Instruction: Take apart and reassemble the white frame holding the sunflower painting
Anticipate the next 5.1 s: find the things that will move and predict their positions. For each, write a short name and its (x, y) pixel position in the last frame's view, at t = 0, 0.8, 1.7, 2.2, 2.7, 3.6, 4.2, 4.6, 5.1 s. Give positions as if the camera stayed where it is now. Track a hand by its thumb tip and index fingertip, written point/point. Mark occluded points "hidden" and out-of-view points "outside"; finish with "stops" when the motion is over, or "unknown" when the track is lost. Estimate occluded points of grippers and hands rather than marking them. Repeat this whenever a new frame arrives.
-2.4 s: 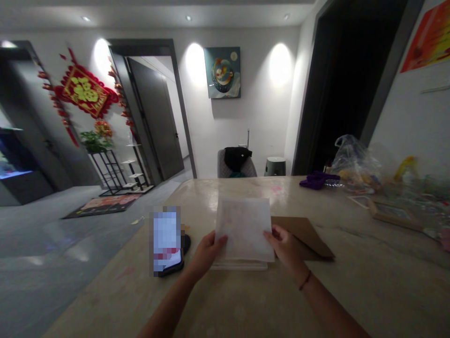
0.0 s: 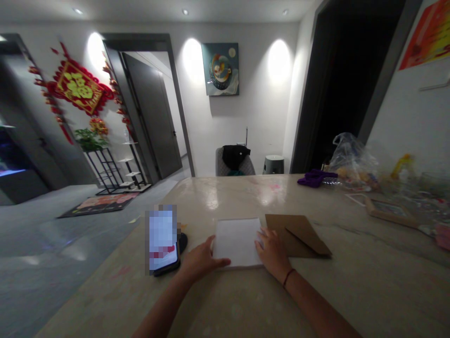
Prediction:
sunflower painting sheet: (238, 241) (228, 247) (228, 247) (228, 247) hidden hidden hidden hidden hidden
brown backing board with stand: (295, 235) (288, 220) (255, 242) (254, 238) (245, 239) (240, 238) stops
left hand: (229, 262)/(215, 236) (227, 273)/(215, 237) (228, 273)/(216, 237) (233, 265)/(218, 239) (232, 263)/(219, 237) (231, 260)/(220, 237) (231, 261)/(219, 236) (228, 252)/(218, 235) (224, 244)/(221, 234)
right hand: (257, 240)/(255, 235) (294, 222)/(292, 217) (272, 235)/(275, 226) (271, 231)/(271, 223) (260, 235)/(264, 225) (250, 245)/(258, 229) (251, 246)/(256, 231) (251, 248)/(254, 232) (250, 257)/(254, 227)

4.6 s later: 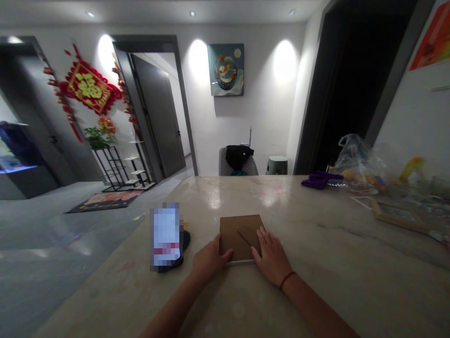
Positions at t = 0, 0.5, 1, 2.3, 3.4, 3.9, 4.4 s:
white picture frame: (242, 238) (243, 237) (247, 227) (249, 227) (261, 223) (234, 229) (237, 231)
brown backing board with stand: (242, 238) (243, 236) (247, 226) (249, 226) (261, 221) hidden hidden
left hand: (231, 250)/(221, 234) (226, 243)/(224, 233) (228, 246)/(227, 234) (216, 240)/(212, 221) (239, 257)/(241, 256) (212, 224)/(230, 226) unknown
right hand: (253, 248)/(256, 231) (252, 256)/(257, 226) (257, 243)/(258, 227) (283, 234)/(282, 217) (281, 221)/(283, 222) (260, 235)/(253, 229) (259, 250)/(256, 247)

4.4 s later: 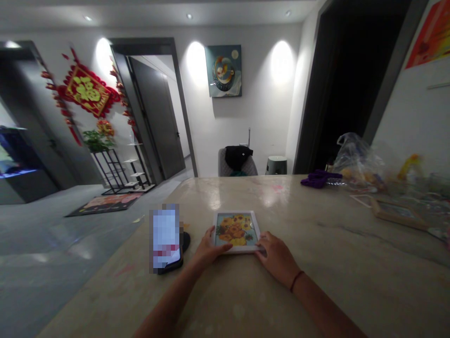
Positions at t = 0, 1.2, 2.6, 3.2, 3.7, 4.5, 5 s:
white picture frame: (236, 232) (239, 229) (242, 230) (238, 225) (248, 243) (246, 244) (245, 243)
brown backing board with stand: hidden hidden hidden (238, 223) (248, 241) (246, 242) (245, 241)
right hand: (258, 251)/(256, 248) (270, 224)/(275, 248) (263, 228)/(252, 231) (257, 237)/(258, 227) (267, 230)/(268, 223) (256, 242)/(260, 229) (256, 242)/(261, 229)

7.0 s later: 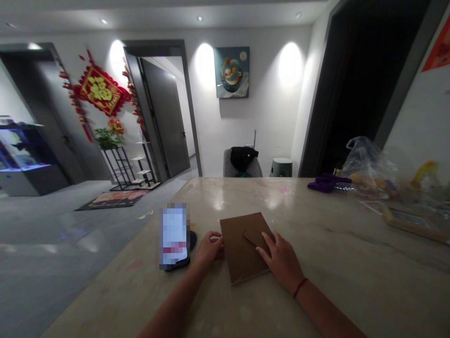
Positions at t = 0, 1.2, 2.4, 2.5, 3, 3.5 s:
sunflower painting sheet: hidden hidden (285, 242) (286, 242) (275, 247) (275, 256)
white picture frame: (247, 249) (252, 248) (286, 244) (286, 244) (275, 249) (275, 255)
brown backing board with stand: (247, 246) (247, 245) (235, 241) (235, 240) (236, 242) (267, 226)
left hand: (227, 234)/(221, 238) (231, 235)/(229, 228) (221, 236)/(220, 228) (221, 236)/(220, 228) (222, 236)/(221, 229) (243, 247)/(247, 245)
right hand: (259, 247)/(263, 233) (267, 243)/(268, 236) (301, 232)/(297, 233) (302, 232)/(297, 231) (280, 233)/(281, 241) (290, 227)/(288, 224)

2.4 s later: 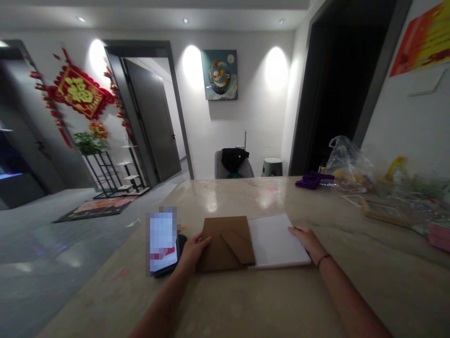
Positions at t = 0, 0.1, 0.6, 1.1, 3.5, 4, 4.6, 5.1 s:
sunflower painting sheet: (274, 239) (275, 240) (264, 245) (264, 254) (264, 254) (233, 240) stops
white picture frame: (275, 241) (275, 242) (264, 247) (264, 253) (264, 253) (233, 242) stops
brown backing board with stand: (226, 242) (225, 242) (226, 244) (256, 226) (284, 242) stops
left hand: (212, 238)/(211, 231) (211, 238)/(210, 231) (212, 239)/(211, 232) (233, 248)/(237, 245) (206, 248)/(205, 238) (209, 248)/(209, 244) stops
right hand: (288, 229)/(285, 230) (289, 229)/(285, 229) (268, 231)/(270, 239) (278, 225)/(276, 223) (270, 236)/(273, 244) (248, 252)/(254, 237) (251, 254)/(252, 238) (249, 255)/(254, 234)

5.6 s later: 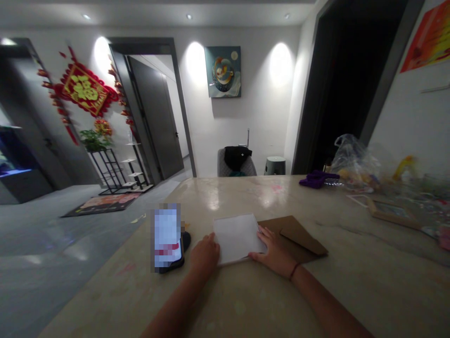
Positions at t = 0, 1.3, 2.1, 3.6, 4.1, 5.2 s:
sunflower painting sheet: (238, 238) (239, 235) (240, 216) (242, 215) (240, 221) (237, 237)
left hand: (214, 244)/(214, 236) (214, 244)/(214, 235) (225, 231)/(227, 238) (237, 236)/(239, 233) (228, 234)/(232, 232) (217, 242)/(214, 233)
right hand: (249, 255)/(256, 233) (260, 241)/(261, 221) (262, 231)/(260, 224) (255, 235)/(252, 231) (266, 225)/(264, 226) (256, 242)/(253, 235)

